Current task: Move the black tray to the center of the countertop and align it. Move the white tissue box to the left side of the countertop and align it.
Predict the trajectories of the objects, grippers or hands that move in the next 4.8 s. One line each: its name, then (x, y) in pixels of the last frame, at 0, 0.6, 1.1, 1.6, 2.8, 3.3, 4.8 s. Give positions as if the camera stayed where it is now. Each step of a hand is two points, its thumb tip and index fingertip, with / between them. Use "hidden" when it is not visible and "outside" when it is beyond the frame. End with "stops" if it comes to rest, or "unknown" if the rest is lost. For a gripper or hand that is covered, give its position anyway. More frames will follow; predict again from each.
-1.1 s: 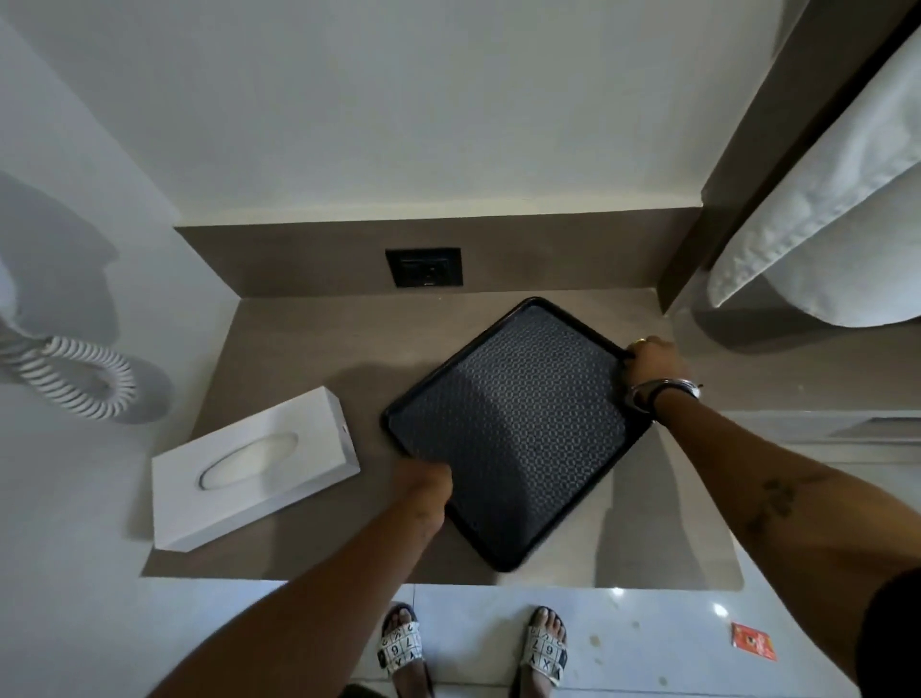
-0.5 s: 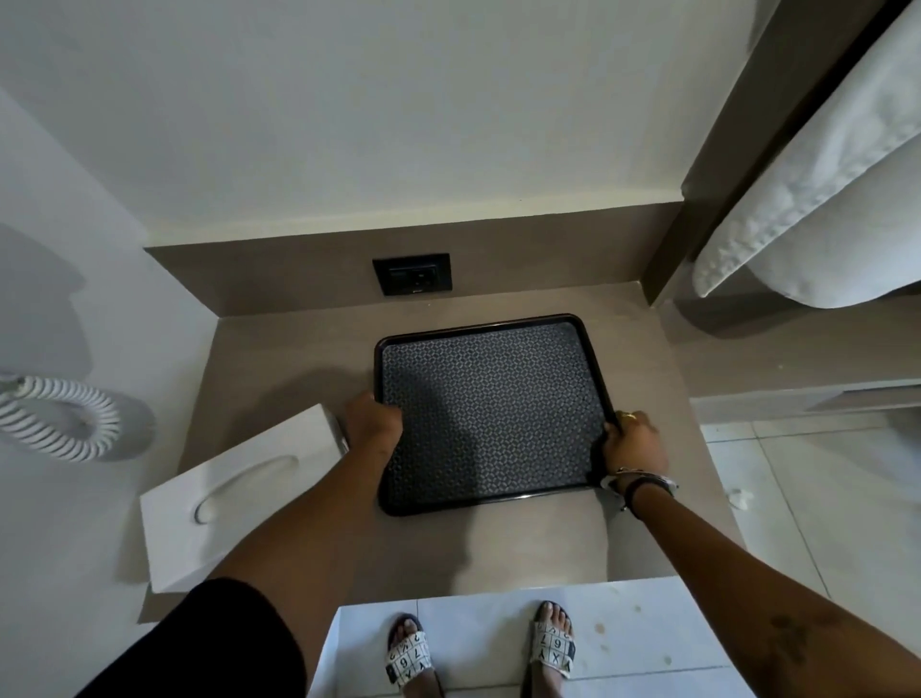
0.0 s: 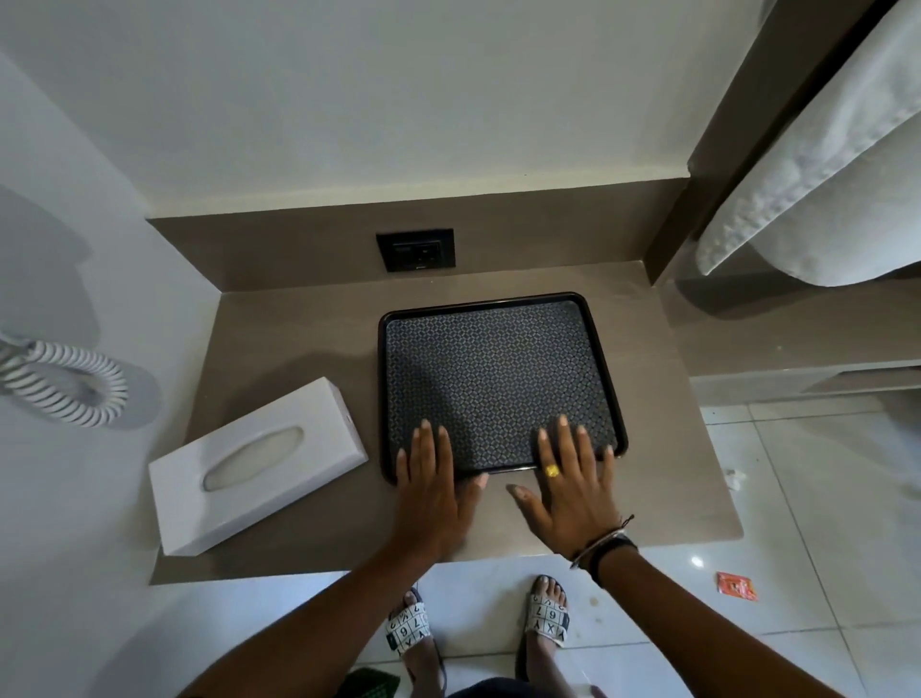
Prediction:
black textured tray: (498, 386) (488, 353) (483, 341) stops
white tissue box: (256, 463) (256, 463) (256, 463) (257, 453) (247, 351) (242, 344) (229, 342)
left hand: (481, 475)/(440, 431) (468, 445)/(434, 400) (459, 428)/(428, 389) (340, 457)/(300, 376) (278, 385)/(201, 335) (283, 359)/(196, 342) (273, 383)/(202, 357)
right hand: (516, 485)/(544, 436) (493, 448)/(522, 402) (484, 434)/(514, 387) (397, 530)/(397, 468) (362, 537)/(378, 460) (361, 534)/(377, 459) (365, 530)/(377, 458)

